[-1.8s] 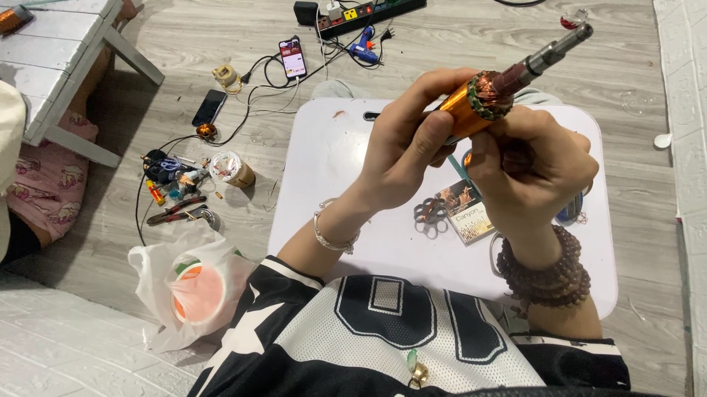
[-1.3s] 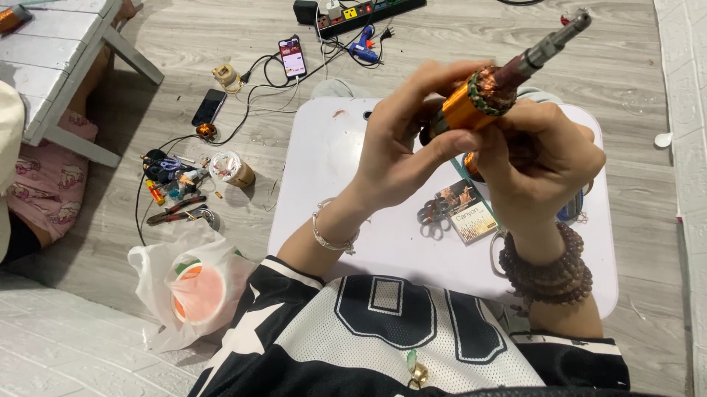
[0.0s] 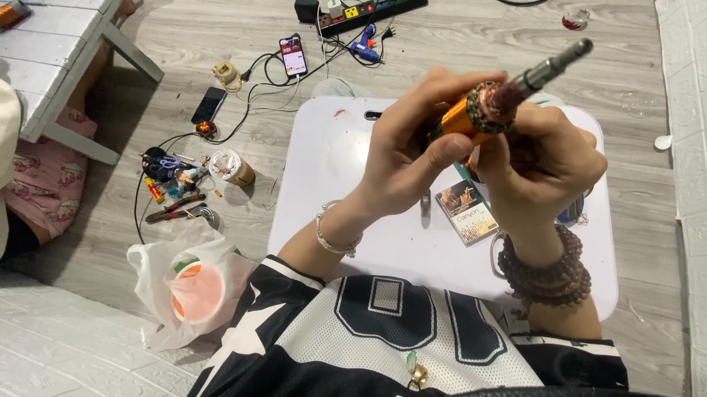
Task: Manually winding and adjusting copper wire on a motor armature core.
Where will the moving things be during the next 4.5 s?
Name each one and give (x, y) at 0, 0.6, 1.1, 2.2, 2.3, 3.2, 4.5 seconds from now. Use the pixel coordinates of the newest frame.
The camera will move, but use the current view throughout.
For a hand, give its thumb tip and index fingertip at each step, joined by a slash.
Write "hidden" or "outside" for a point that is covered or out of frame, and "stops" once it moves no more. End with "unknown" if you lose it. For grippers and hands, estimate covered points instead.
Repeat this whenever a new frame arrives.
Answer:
copper-wound motor armature: (483, 110) (479, 129) (485, 118) (497, 117) (495, 118) (484, 81) (476, 103)
flower-shaped wire bobbin: (425, 205) (425, 202) (426, 198) (416, 204) stops
left hand: (471, 146)/(493, 84) (477, 191)/(496, 128) (476, 153)/(478, 93) (455, 150)/(489, 87) (459, 138)/(497, 96) (479, 121)/(460, 63) (443, 154)/(475, 72)
right hand: (480, 134)/(497, 122) (477, 141)/(498, 120) (476, 128)/(499, 121) (495, 127)/(510, 109) (499, 125)/(512, 115) (468, 127)/(475, 119) (471, 142)/(479, 137)

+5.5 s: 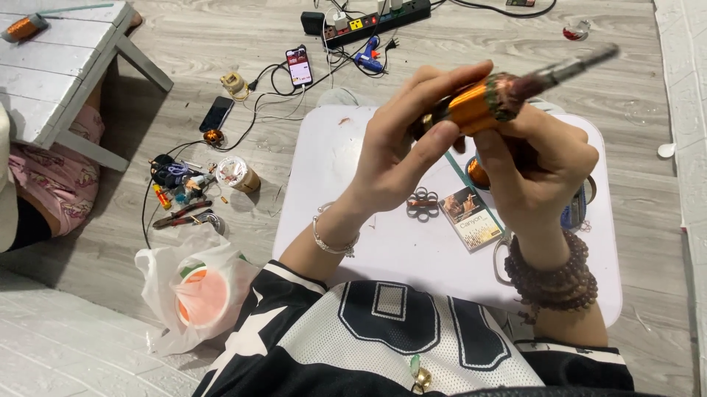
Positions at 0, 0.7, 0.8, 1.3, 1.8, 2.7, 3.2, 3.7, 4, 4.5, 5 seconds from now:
copper-wound motor armature: (488, 103) (482, 106) (485, 107) (474, 106) (471, 109) (480, 98) (480, 100) (481, 108) (480, 111) (469, 112) (483, 112)
flower-shaped wire bobbin: (422, 204) (419, 204) (419, 204) (421, 203) (417, 207) (410, 211) (403, 209) (405, 211) (410, 211) (422, 220) (433, 222)
left hand: (455, 131)/(478, 73) (459, 150)/(482, 86) (460, 148)/(483, 78) (448, 149)/(473, 83) (454, 154)/(472, 90) (459, 119)/(484, 74) (450, 143)/(486, 76) (452, 151)/(490, 83) (460, 157)/(487, 85) (468, 164)/(491, 104) (483, 155)/(481, 78)
right hand: (479, 136)/(481, 125) (474, 152)/(479, 143) (477, 151)/(481, 140) (465, 149)/(474, 140) (468, 150)/(472, 139) (474, 147)/(475, 141) (482, 140)/(488, 133) (480, 154)/(488, 136) (477, 157)/(485, 140) (477, 146)/(481, 138) (474, 138)/(483, 129)

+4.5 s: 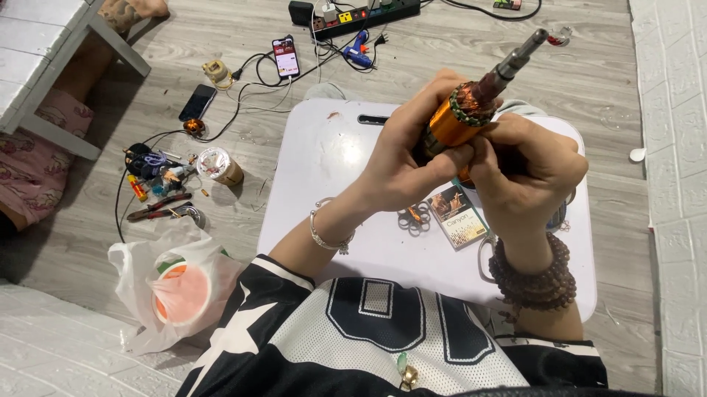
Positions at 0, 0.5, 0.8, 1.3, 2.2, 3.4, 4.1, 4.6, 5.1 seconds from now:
copper-wound motor armature: (464, 111) (479, 112) (476, 110) (480, 106) (486, 103) (479, 96) (481, 101) (486, 102) (484, 107)
flower-shaped wire bobbin: (414, 217) (426, 219) (425, 217) (421, 215) (422, 217) (425, 219) (419, 202) (417, 207) (423, 207)
left hand: (461, 162)/(486, 103) (477, 154)/(478, 77) (449, 124)/(480, 86) (451, 119)/(485, 80) (452, 124)/(480, 82) (467, 134)/(478, 75) (451, 117)/(476, 76) (468, 128)/(488, 75) (452, 124)/(486, 84)

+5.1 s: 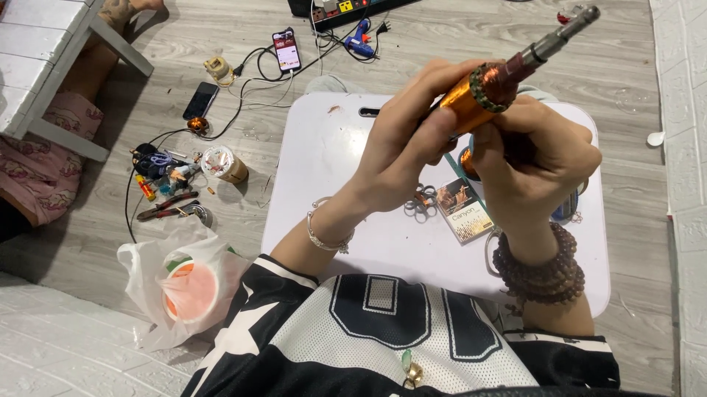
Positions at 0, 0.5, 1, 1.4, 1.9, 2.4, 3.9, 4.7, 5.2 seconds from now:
left hand: (449, 114)/(485, 69) (454, 130)/(492, 61) (458, 132)/(480, 63) (456, 140)/(481, 64) (454, 139)/(474, 64) (449, 113)/(486, 62) (456, 139)/(477, 66) (445, 134)/(476, 71) (469, 133)/(476, 72)
right hand: (474, 132)/(484, 127) (477, 141)/(485, 121) (483, 141)/(482, 124) (472, 137)/(474, 128) (476, 140)/(478, 131) (480, 134)/(482, 125) (475, 139)/(476, 129) (462, 144)/(468, 137) (473, 141)/(475, 130)

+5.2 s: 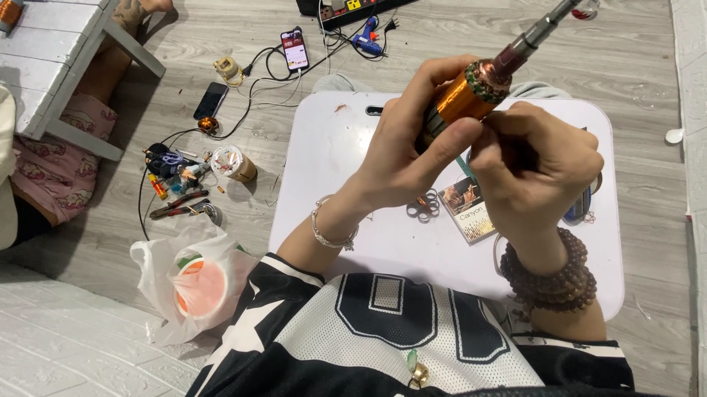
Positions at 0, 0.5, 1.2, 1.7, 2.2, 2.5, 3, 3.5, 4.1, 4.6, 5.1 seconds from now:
copper-wound motor armature: (476, 90) (477, 93) (477, 97) (479, 87) (484, 89) (486, 94) (474, 105) (487, 88) (467, 95) (466, 100) (476, 92)
flower-shaped wire bobbin: (423, 204) (426, 205) (430, 211) (431, 213) (431, 215) (433, 214) (436, 218) (431, 221) (427, 224) (436, 225) (438, 225)
left hand: (474, 131)/(481, 67) (474, 132)/(482, 67) (455, 124)/(484, 70) (455, 127)/(477, 57) (469, 129)/(482, 57) (460, 131)/(483, 62) (445, 146)/(480, 72) (452, 119)/(484, 58) (443, 140)/(476, 72) (452, 127)/(476, 76) (459, 116)/(482, 54)
right hand: (480, 139)/(482, 127) (478, 122)/(486, 120) (479, 127)/(489, 127) (486, 131)/(493, 126) (480, 136)/(486, 124) (484, 148)/(488, 115) (472, 146)/(487, 130) (487, 130)/(496, 116) (475, 139)/(479, 127) (467, 143)/(474, 126) (474, 145)/(482, 121)

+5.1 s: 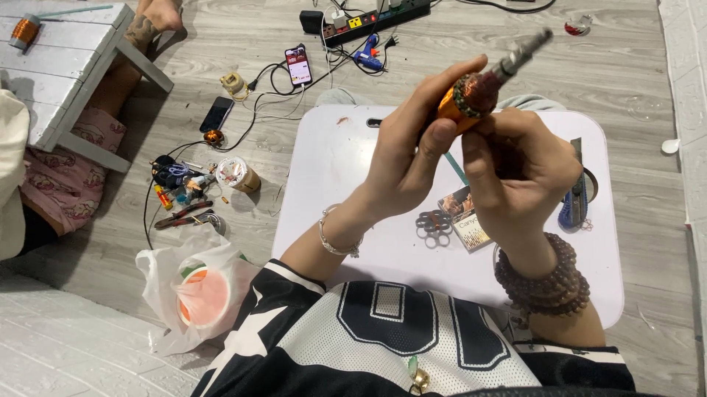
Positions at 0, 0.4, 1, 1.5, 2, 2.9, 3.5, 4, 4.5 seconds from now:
copper-wound motor armature: (467, 100) (471, 97) (467, 97) (471, 102) (473, 103) (454, 107) (458, 111) (462, 102) (475, 98)
left hand: (452, 123)/(472, 66) (459, 135)/(475, 63) (458, 133)/(466, 63) (456, 137)/(469, 68) (442, 129)/(473, 68) (431, 148)/(460, 75) (445, 141)/(464, 78) (434, 119)/(463, 75) (455, 129)/(474, 68)

